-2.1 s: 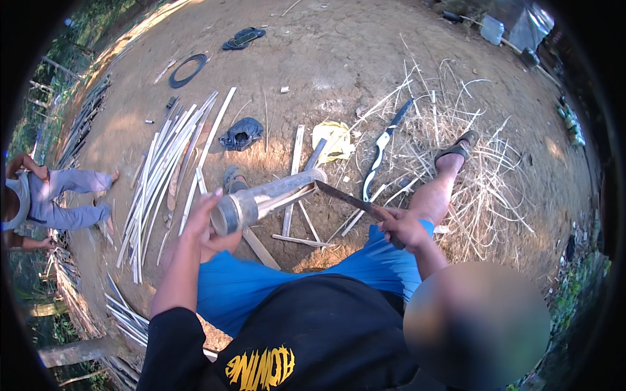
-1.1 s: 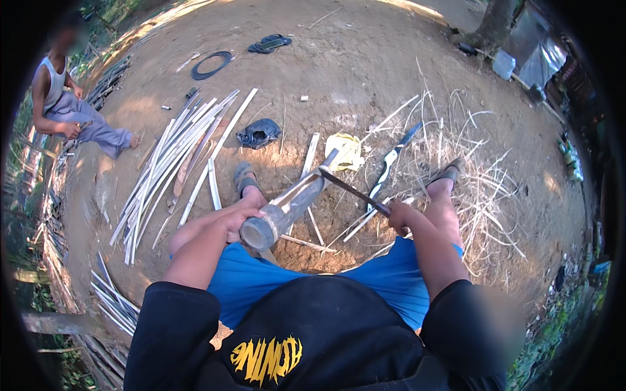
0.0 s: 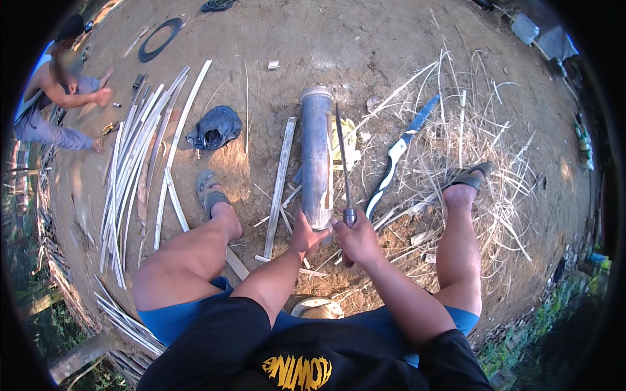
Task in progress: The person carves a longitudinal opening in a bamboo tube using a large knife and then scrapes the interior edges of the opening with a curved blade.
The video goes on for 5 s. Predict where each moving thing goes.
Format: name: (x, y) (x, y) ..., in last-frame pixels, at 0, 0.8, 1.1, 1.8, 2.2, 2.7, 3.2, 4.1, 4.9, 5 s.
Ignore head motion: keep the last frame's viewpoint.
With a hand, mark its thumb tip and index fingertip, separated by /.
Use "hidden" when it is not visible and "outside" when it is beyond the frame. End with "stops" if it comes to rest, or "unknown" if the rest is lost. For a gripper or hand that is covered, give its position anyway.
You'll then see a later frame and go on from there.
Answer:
bamboo tube with a slot: (317, 156) (317, 153) (318, 153) (323, 156) (328, 153) (329, 152) stops
large machete with wooden handle: (346, 186) (333, 176) (333, 177) (352, 130) (344, 186) (477, 65) (350, 165) (344, 187) stops
left hand: (331, 230)/(301, 205) (331, 226)/(310, 200) (330, 228)/(307, 201) (336, 233)/(303, 201) (337, 231)/(304, 200) (339, 231)/(305, 200) (338, 228)/(308, 198) (338, 227)/(310, 199) (337, 224)/(313, 198) (338, 224)/(315, 197)
right hand: (335, 221)/(344, 215) (324, 214)/(333, 206) (324, 213)/(331, 207) (335, 184)/(349, 173) (341, 199)/(348, 189) (416, 93)/(422, 81) (341, 206)/(347, 201) (331, 223)/(337, 214) (333, 226)/(349, 211) (333, 227)/(347, 213)

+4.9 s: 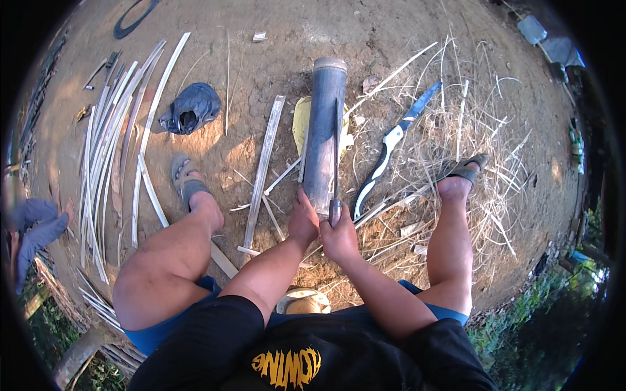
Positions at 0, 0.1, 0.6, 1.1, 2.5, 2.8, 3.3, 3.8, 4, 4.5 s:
bamboo tube with a slot: (324, 137) (324, 137) (329, 141) (332, 140) (333, 143) (331, 160) (329, 156) stops
large machete with wooden handle: (336, 176) (336, 176) (356, 170) (356, 163) (357, 169) (381, 182) (326, 219) (375, 201) (367, 202) (359, 191)
left hand: (324, 213)/(299, 185) (326, 213)/(301, 184) (324, 198)/(326, 195) (334, 200)/(334, 192) (316, 190)/(322, 193) (306, 204)/(318, 206) (295, 195)/(317, 203) (302, 199)/(321, 203) (302, 202)/(319, 206) (317, 221)/(320, 208)
right hand: (322, 220)/(339, 203) (322, 221)/(337, 205) (351, 211)/(349, 198) (353, 206)/(362, 187) (346, 202)/(351, 186) (392, 204)/(376, 187) (317, 276)/(318, 260) (365, 245)/(363, 238) (360, 237)/(357, 238) (346, 228)/(351, 221)

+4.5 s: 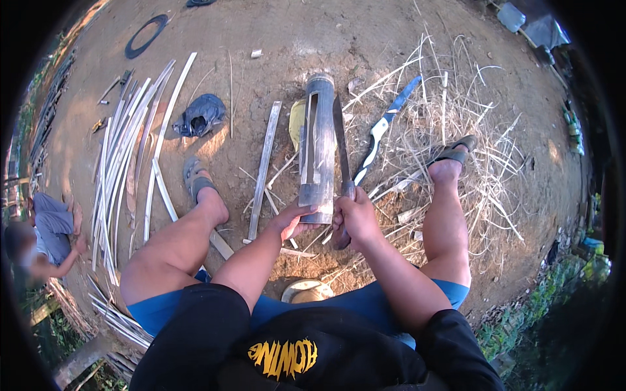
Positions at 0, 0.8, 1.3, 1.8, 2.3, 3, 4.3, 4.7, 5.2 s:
large machete with wooden handle: (344, 168) (335, 174) (357, 140) (349, 171) (546, 141) (557, 147) (333, 175) (352, 147) (489, 61)
left hand: (314, 206)/(317, 198) (306, 190)/(323, 199) (301, 188)/(322, 198) (300, 193)/(321, 200) (301, 191)/(317, 200) (302, 193)/(322, 200) (326, 213)/(329, 204) (310, 205)/(317, 203) (291, 192)/(310, 198)
right hand: (336, 202)/(340, 197) (326, 204)/(331, 201) (349, 175)/(355, 172) (335, 200)/(339, 196) (453, 108)/(459, 97) (494, 101)/(495, 98) (328, 191)/(329, 195) (336, 198)/(342, 184) (439, 80)/(434, 81)

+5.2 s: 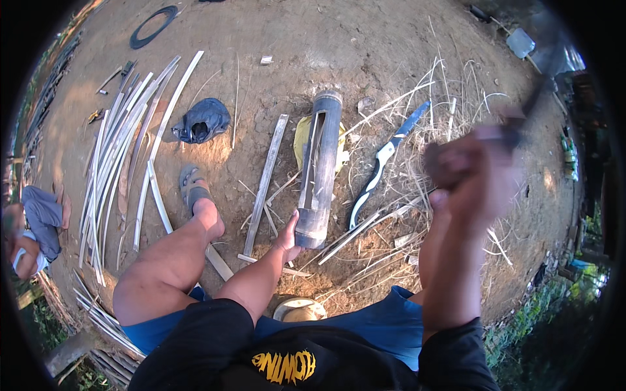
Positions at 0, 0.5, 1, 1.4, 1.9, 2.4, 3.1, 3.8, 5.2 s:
bamboo tube with a slot: (320, 167) (324, 171) (326, 169) (321, 170) (320, 169) (309, 164) (324, 171) (359, 184) (266, 189)
large machete with wooden handle: (518, 117) (361, 166) (348, 190) (518, 153) (378, 177) (356, 199) (354, 191) stops
left hand: (293, 210)/(311, 216) (296, 217)/(313, 220) (303, 214)/(321, 220) (298, 213)/(316, 217) (295, 209)/(315, 215) (280, 206)/(296, 211) (300, 271)/(300, 233) (257, 250)/(272, 96) (281, 187)/(247, 130)
right hand: (473, 134)/(466, 132) (348, 203)/(349, 198) (334, 228)/(338, 222) (467, 156)/(475, 144) (357, 219)/(363, 215) (348, 235)/(358, 231) (311, 203)/(345, 175) (345, 264)/(402, 183) (279, 202)/(295, 182)

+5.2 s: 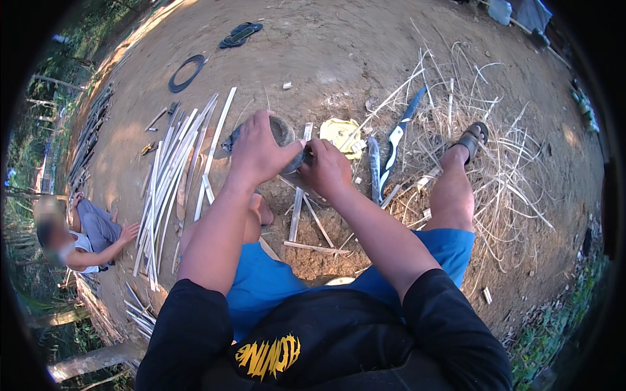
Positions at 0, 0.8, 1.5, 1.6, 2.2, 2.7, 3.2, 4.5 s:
bamboo tube with a slot: (289, 152) (293, 158) (285, 150) (285, 146) (278, 142) (283, 155) (270, 157) (325, 129)
left hand: (295, 143)/(269, 113) (289, 141)/(275, 110) (284, 146)/(279, 111) (282, 141)/(278, 108) (270, 131)/(265, 104) (260, 116)/(243, 104) (249, 130)/(229, 120) (319, 151)/(296, 120)
right hand: (301, 165)/(310, 148) (303, 171)/(309, 146) (289, 171)/(287, 135) (289, 166)/(288, 132) (281, 156)/(283, 127) (332, 198)/(342, 186) (314, 185)/(319, 173) (327, 163)/(337, 149)

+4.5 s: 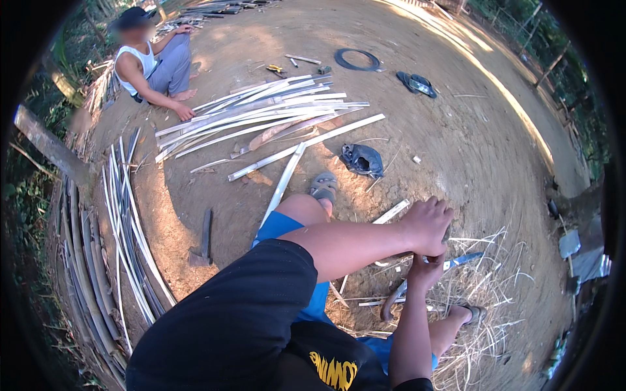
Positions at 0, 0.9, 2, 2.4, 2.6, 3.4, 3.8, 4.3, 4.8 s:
bamboo tube with a slot: (446, 235) (438, 255) (392, 254) (394, 252) (399, 248) (405, 242) (414, 238) (416, 235) (421, 235)
left hand: (439, 246)/(444, 214) (445, 244)/(451, 217) (197, 144)/(191, 146) (173, 171)/(162, 167) (171, 168)/(160, 165) (173, 176)/(165, 176) (169, 180)/(170, 185) (182, 191)/(183, 193) (192, 160)/(193, 162)
right hand: (418, 249)/(431, 248) (429, 251)/(435, 246) (414, 247)/(421, 253) (408, 248)/(417, 255) (405, 247)/(415, 255) (414, 237)/(425, 249) (432, 226)/(440, 243) (432, 224)/(441, 240) (437, 226)/(446, 240)

